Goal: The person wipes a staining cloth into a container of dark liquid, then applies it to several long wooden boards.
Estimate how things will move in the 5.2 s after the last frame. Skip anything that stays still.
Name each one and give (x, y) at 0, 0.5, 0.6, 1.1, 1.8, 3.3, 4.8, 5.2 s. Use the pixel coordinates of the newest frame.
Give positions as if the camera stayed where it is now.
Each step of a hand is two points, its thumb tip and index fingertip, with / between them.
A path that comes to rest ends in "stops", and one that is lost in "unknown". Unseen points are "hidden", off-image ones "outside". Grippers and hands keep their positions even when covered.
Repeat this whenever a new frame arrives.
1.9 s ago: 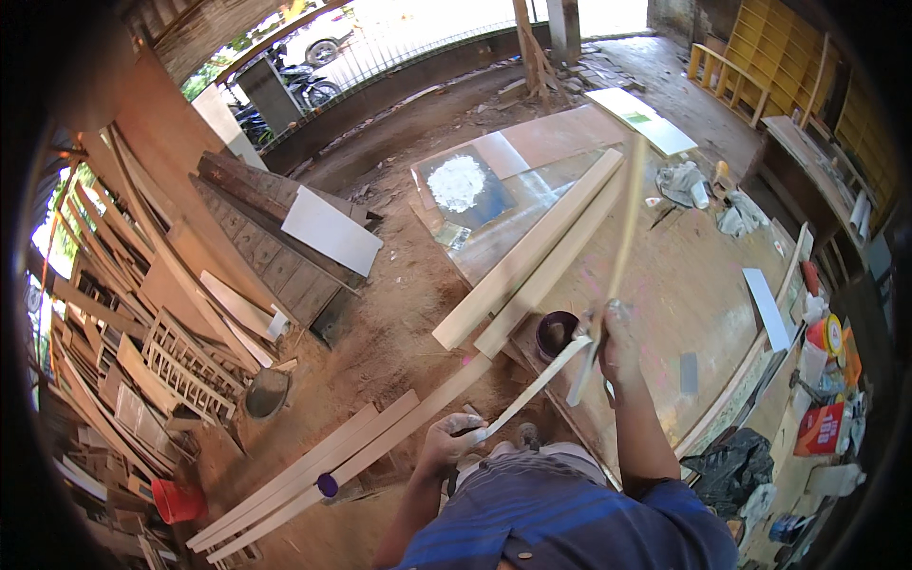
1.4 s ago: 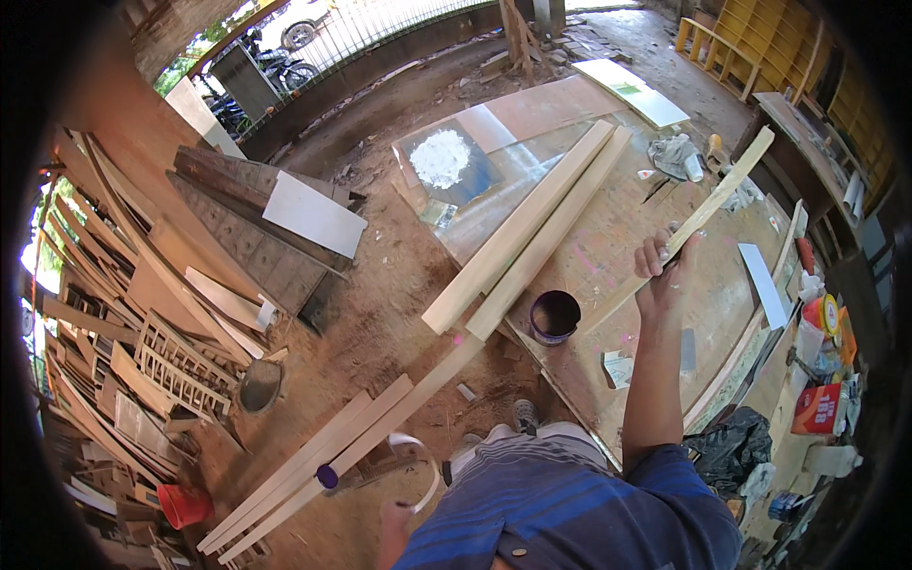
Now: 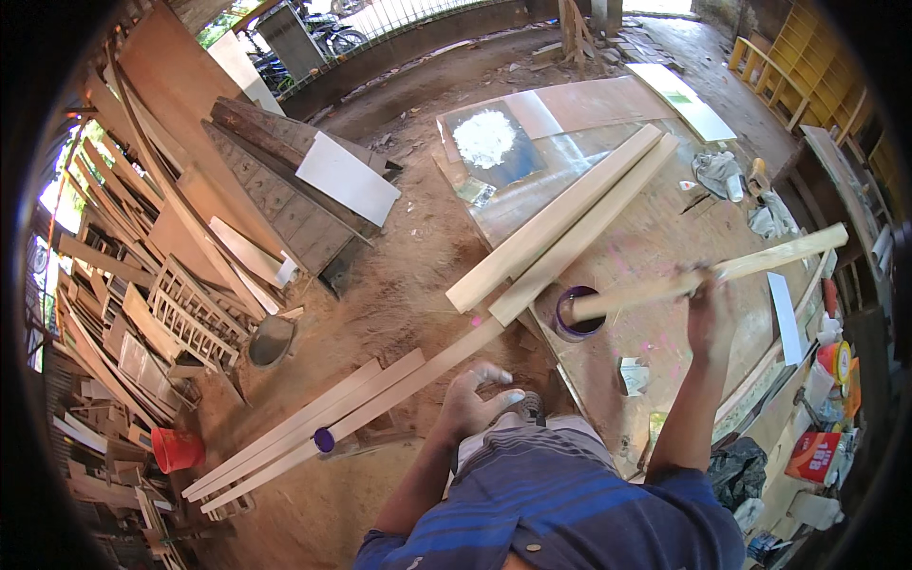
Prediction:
thin wooden stick: (708, 275) (724, 309) (703, 306) (609, 269) stops
left hand: (520, 398)/(515, 378) (520, 402)/(510, 397) (512, 403)/(502, 398) (549, 384)/(551, 341) (550, 373)/(562, 330) stops
right hand: (716, 279)/(703, 264) (676, 307)/(677, 297) (647, 308)/(649, 299) (584, 303)/(582, 293) (587, 315)/(586, 307) (591, 304)/(596, 299) (590, 308)/(593, 302) (585, 309)/(588, 303)

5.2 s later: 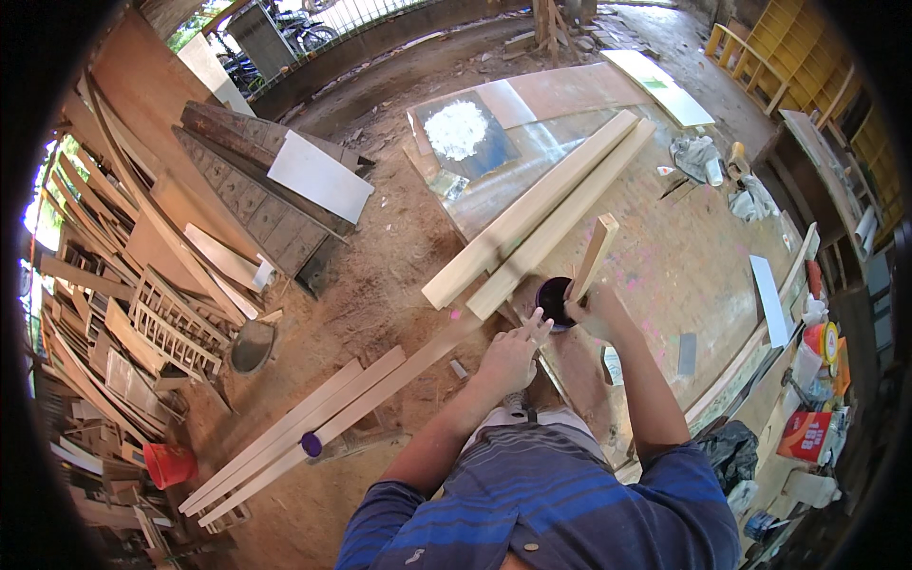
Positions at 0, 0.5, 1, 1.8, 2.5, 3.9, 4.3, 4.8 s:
thin wooden stick: (591, 261) (597, 266) (582, 266) (560, 268) (574, 262) (586, 266) (600, 262) (592, 268)
left hand: (527, 364)/(547, 320) (526, 364)/(548, 319) (524, 363)/(541, 319) (512, 348)/(531, 320) (541, 319)/(549, 274) (524, 326)/(528, 296) outside outside
right hand: (566, 300)/(568, 294) (563, 296)/(564, 290) (566, 298)/(568, 294) (558, 299)/(562, 295) (559, 291)/(568, 289) (555, 284)/(565, 289) (559, 289)/(570, 296) (551, 291)/(564, 299)

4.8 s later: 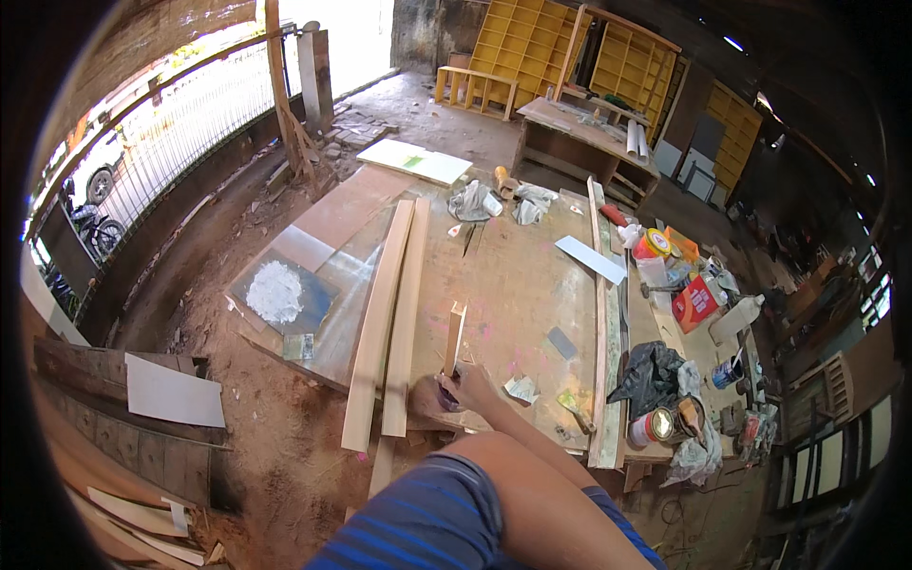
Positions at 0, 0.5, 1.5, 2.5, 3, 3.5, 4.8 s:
right hand: (437, 380)/(449, 379) (435, 377)/(449, 376) (438, 377)/(448, 376) (435, 373)/(444, 370) (449, 374)/(455, 371) (456, 377)/(462, 374) (449, 369)/(451, 365)

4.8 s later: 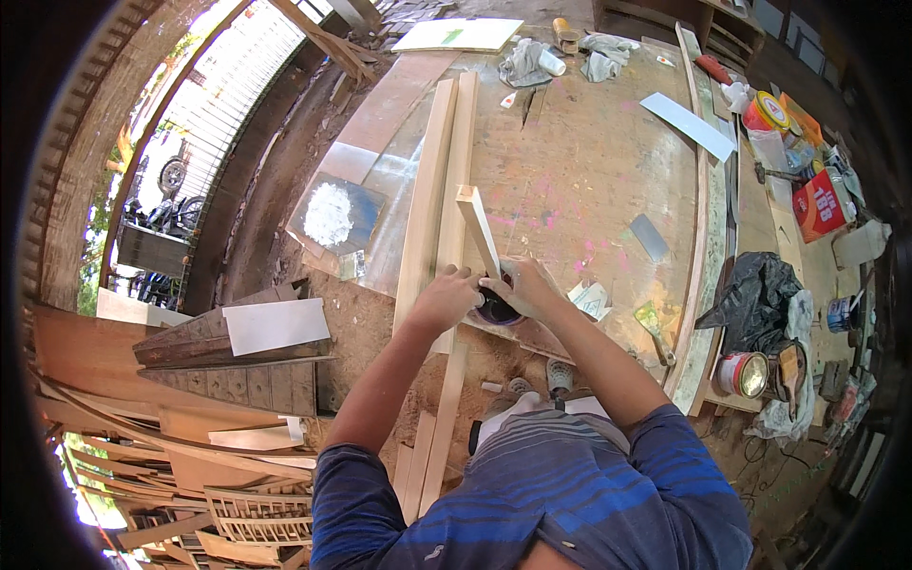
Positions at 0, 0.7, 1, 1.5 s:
thin wooden stick: (482, 238) (520, 240) (548, 235) (545, 236)
left hand: (469, 301)/(471, 301) (457, 398)/(454, 403) (468, 437)/(458, 437) (450, 433)/(444, 435)
right hand: (486, 281)/(494, 274) (500, 286)/(515, 284) (518, 271)/(527, 268) (521, 277)/(528, 273)

